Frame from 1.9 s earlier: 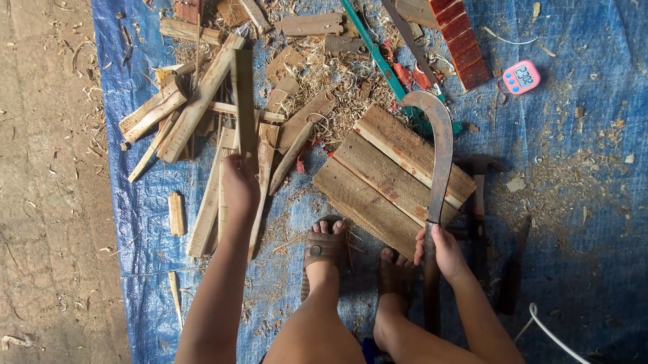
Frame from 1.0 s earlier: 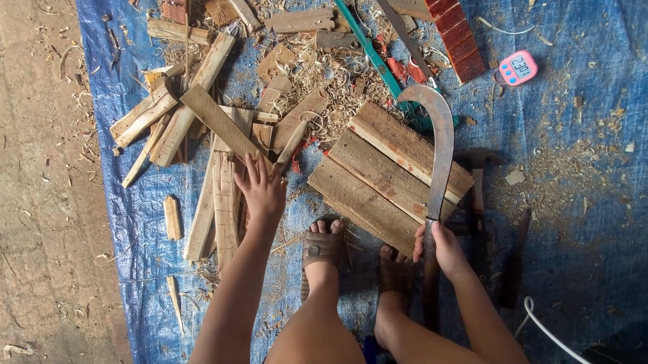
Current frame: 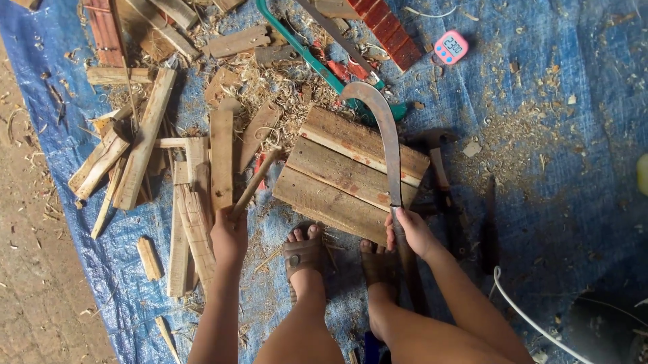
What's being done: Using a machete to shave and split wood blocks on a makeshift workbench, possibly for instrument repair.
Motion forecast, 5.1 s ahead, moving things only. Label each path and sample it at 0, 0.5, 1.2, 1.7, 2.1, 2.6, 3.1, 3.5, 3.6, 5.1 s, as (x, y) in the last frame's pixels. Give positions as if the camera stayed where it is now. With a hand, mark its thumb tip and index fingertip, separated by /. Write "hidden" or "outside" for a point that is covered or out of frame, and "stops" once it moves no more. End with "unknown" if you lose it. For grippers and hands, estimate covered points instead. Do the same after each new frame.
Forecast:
hooked machete: (395, 189) (393, 192) (357, 215) (356, 218) (362, 217) (360, 215) (376, 214) (365, 219) (367, 216) (374, 217)
narrow tapered wood piece: (255, 182) (289, 197) (348, 190) (340, 194) (340, 191) (336, 184) (331, 183) (348, 187) stops
left hand: (247, 212)/(235, 209) (255, 220)/(252, 213) (331, 214)/(320, 203) (316, 218)/(304, 213) (324, 213)/(310, 205) (321, 198)/(306, 193) (314, 215)/(298, 208) (320, 207)/(309, 200) (322, 207)/(310, 198) (334, 210)/(320, 197)
right hand: (396, 207)/(384, 223) (394, 210)/(386, 227) (376, 232)/(373, 245) (375, 235)/(375, 251) (381, 232)/(380, 243) (381, 233)/(383, 240) (392, 234)/(397, 243) (382, 238)/(386, 245) (383, 235)/(385, 242) (387, 233)/(390, 255)

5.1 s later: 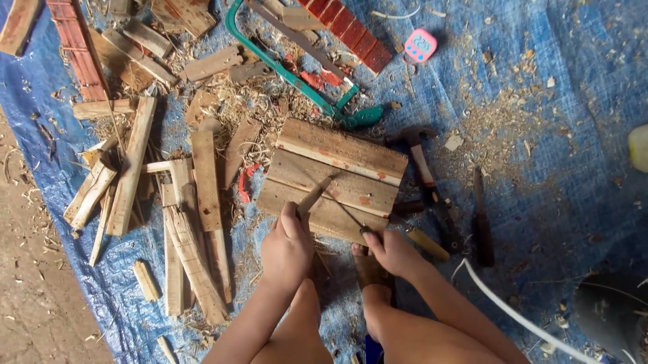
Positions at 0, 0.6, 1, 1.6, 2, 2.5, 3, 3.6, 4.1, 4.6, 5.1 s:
hooked machete: (353, 219) (351, 217) (351, 214) (336, 224) (339, 222) (342, 221) (348, 212) (335, 225) (334, 223) (338, 222) (343, 217)
narrow tapered wood piece: (312, 198) (309, 199) (298, 201) (289, 195) (291, 197) (297, 187) (295, 190) (285, 196) (291, 200) stops
left hand: (307, 216)/(293, 204) (310, 232)/(298, 221) (306, 232)/(285, 215) (285, 220)/(269, 212) (299, 217)/(284, 206) (298, 204)/(282, 197) (301, 208)/(286, 200) (278, 215)/(269, 213) (281, 222)/(269, 216) (286, 223)/(270, 217) (295, 225)/(274, 216)
right hand: (366, 234)/(372, 256) (367, 234)/(374, 249) (367, 228)/(371, 247) (352, 242)/(358, 242) (355, 241)/(360, 250) (355, 235)/(361, 245) (362, 227)/(367, 246) (349, 238)/(359, 257) (351, 237)/(357, 256) (350, 235)/(357, 248) (351, 230)/(361, 248)

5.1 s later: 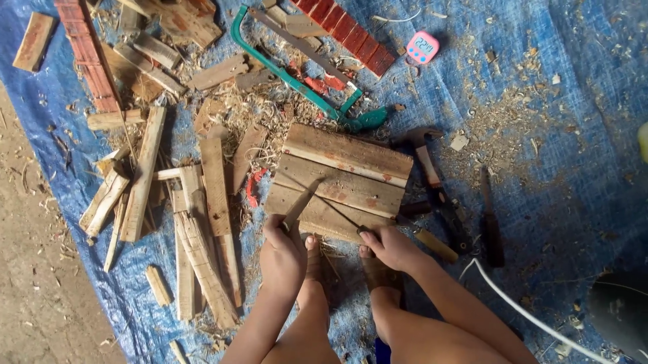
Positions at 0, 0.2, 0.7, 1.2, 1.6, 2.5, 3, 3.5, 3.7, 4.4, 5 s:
narrow tapered wood piece: (300, 206) (299, 207) (295, 213) (297, 205) (302, 197) (308, 195) (295, 199) (292, 199) (289, 201) stops
left hand: (303, 228)/(282, 220) (303, 231)/(283, 222) (293, 238)/(282, 225) (291, 235)/(288, 220) (305, 217)/(300, 205) (307, 216)/(298, 208) (294, 217)/(286, 212) (289, 212)/(281, 210) (287, 214)/(277, 213) (281, 219)/(274, 210) (294, 216)/(283, 211)
right hand: (359, 233)/(369, 251) (362, 232)/(372, 252) (359, 239)/(369, 255) (366, 240)/(373, 255) (362, 237)/(369, 253) (366, 231)/(376, 248) (359, 236)/(367, 233) (357, 241)/(364, 246) stops

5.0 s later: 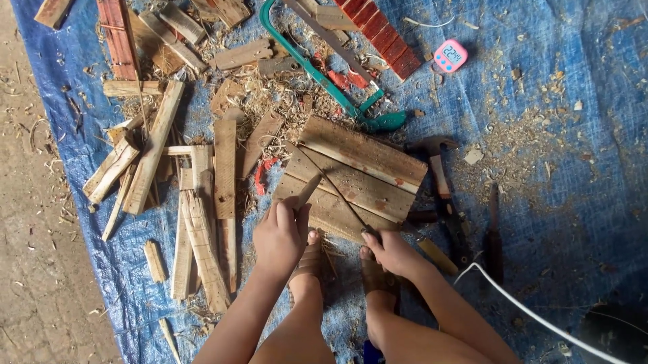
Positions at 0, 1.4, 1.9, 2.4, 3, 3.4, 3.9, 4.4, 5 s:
narrow tapered wood piece: (304, 194) (305, 187) (309, 182) (304, 175) (311, 187) (309, 186) (308, 181) (300, 183) (300, 183)
left hand: (307, 207)/(297, 200) (311, 208)/(298, 201) (311, 207)/(298, 197) (301, 210)/(298, 200) (313, 234)/(303, 205) (306, 212)/(299, 202) (309, 199)/(296, 195) (299, 198)/(285, 196) (296, 203)/(286, 199)

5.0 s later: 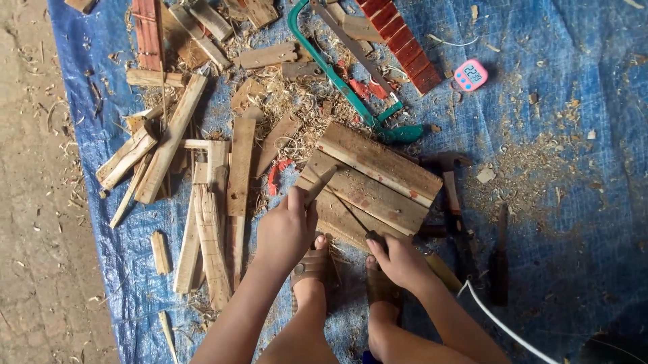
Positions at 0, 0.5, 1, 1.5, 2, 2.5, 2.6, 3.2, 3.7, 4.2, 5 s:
hooked machete: (360, 223) (370, 219) (370, 214) (368, 216) (372, 215) (372, 216) (373, 215) (384, 218) (456, 227) (464, 224) (483, 247)
flat wooden slat with a hole: (240, 166) (240, 166) (240, 166) (240, 166) (240, 166) (241, 156) (237, 159) (313, 174) (341, 184) (354, 179) (357, 176)
narrow tapered wood piece: (317, 187) (308, 192) (216, 194) (296, 209) stops
yellow-handled chisel: (436, 263) (436, 263) (436, 263) (436, 263) (436, 263) (436, 263) (436, 263) (436, 263) (436, 263) (436, 263) (424, 251)
left hand: (313, 207)/(304, 201) (302, 212)/(289, 207) (220, 211)/(221, 208) (275, 233)/(259, 229) (245, 222)/(233, 216) (246, 208)/(233, 195) (240, 206)/(236, 200) (278, 218)/(281, 209) (301, 207)/(307, 208) (314, 209)/(304, 196) (338, 205)/(323, 171)
right hand: (369, 241)/(378, 250) (377, 234)/(384, 251) (380, 233)/(384, 255) (380, 233)/(386, 255) (382, 232)/(387, 254) (383, 233)/(386, 254) (383, 232)/(386, 253) (393, 236)/(391, 254) (451, 240)/(450, 258) (455, 236)/(464, 244) (418, 257)/(430, 252)

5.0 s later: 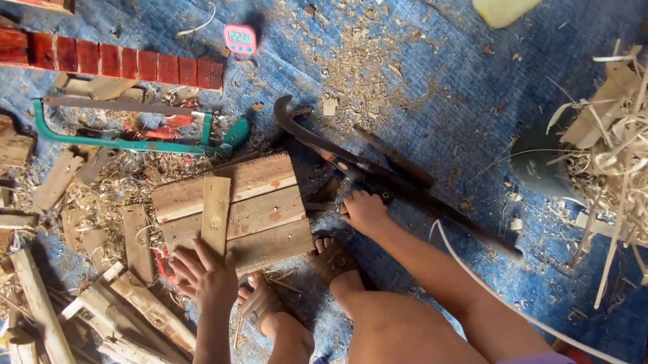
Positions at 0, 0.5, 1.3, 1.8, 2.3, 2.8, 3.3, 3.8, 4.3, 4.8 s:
yellow-handled chisel: (342, 209) (365, 196) (360, 212) stops
dark-handled chisel: (395, 158) (395, 158) (386, 152) (384, 144) (269, 215) (253, 207) (240, 206) (244, 204) (238, 206) (227, 211)
left hand: (229, 252)/(191, 239) (231, 254)/(195, 242) (232, 248)/(194, 238) (240, 244)/(200, 235) (237, 246)/(200, 235) (236, 246)/(200, 235) (238, 248)/(202, 235) (239, 248)/(202, 236) (238, 248)/(197, 236) (244, 246)/(200, 235)
right hand: (343, 217)/(350, 204) (363, 207)/(372, 193) (396, 167)/(409, 160) (381, 160)/(396, 153) (284, 236)/(277, 208) (271, 217)/(272, 190) (260, 197)/(261, 189) (268, 189)/(251, 182) (254, 206)/(264, 192) (251, 204)/(260, 202)

